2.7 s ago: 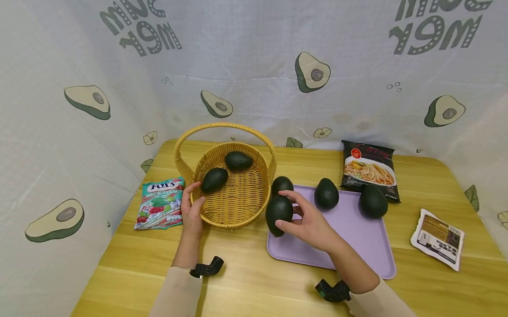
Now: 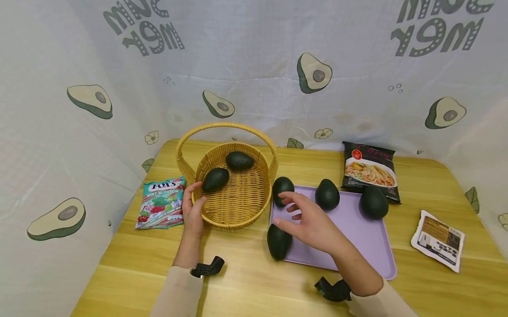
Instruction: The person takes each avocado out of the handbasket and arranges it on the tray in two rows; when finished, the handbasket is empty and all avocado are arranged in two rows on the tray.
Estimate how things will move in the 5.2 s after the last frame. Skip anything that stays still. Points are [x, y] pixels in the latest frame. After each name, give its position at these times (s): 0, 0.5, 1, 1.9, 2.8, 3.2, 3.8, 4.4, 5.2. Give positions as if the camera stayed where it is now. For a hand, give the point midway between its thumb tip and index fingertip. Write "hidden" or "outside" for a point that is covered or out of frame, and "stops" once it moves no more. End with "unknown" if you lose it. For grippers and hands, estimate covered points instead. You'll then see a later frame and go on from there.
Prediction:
dark green avocado: [216, 180] [216, 180] [216, 180] [215, 180] [219, 174] [220, 166] [218, 174] [248, 192] [307, 206]
right hand: [285, 210] [240, 199] [228, 179] [222, 171] [225, 168] [227, 159] [225, 164] [255, 184] [315, 197]

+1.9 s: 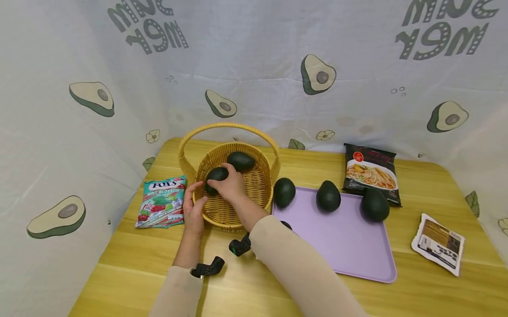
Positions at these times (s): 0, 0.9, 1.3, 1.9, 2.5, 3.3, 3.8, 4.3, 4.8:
dark green avocado: [217, 180] [221, 174] [222, 166] [221, 174] [251, 193] [309, 208] [324, 227] [331, 243] [334, 249]
right hand: [224, 171] [227, 168] [229, 159] [227, 164] [258, 184] [317, 199] [331, 219] [336, 234] [338, 240]

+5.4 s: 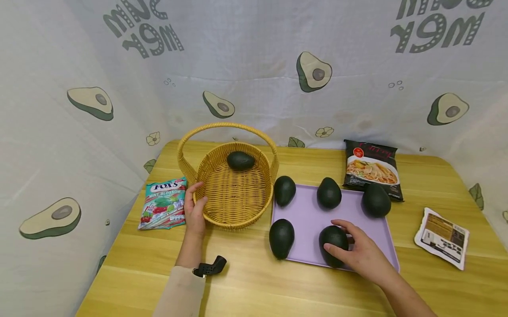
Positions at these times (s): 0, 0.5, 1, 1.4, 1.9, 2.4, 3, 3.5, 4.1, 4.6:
right hand: [338, 235] [340, 234] [344, 226] [328, 221] [282, 218] [249, 200] [234, 171] [238, 159] [239, 160] [244, 161]

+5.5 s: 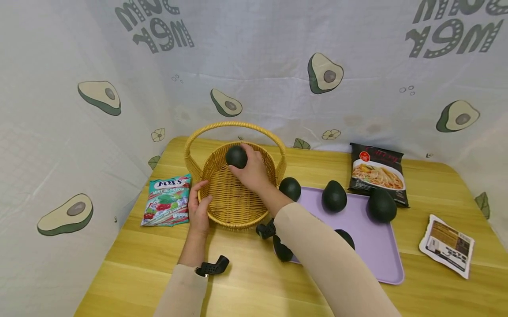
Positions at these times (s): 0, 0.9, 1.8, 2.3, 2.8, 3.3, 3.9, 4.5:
dark green avocado: [237, 158] [235, 171] [271, 189] [308, 195] [345, 205] [372, 221] [389, 246] [392, 255]
right hand: [243, 155] [240, 170] [279, 187] [315, 192] [352, 199] [376, 214] [397, 234] [401, 246]

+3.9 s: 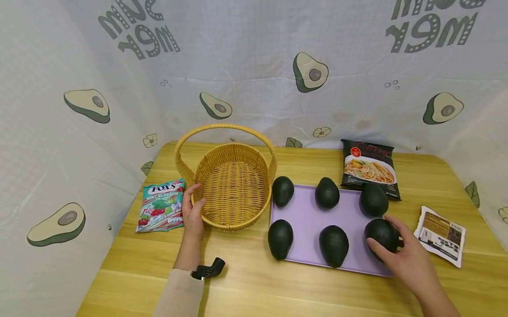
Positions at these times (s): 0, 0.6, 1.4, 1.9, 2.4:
dark green avocado: [382, 239] [386, 248] [386, 252] stops
right hand: [389, 227] [394, 239] [394, 239] [394, 237] [403, 227]

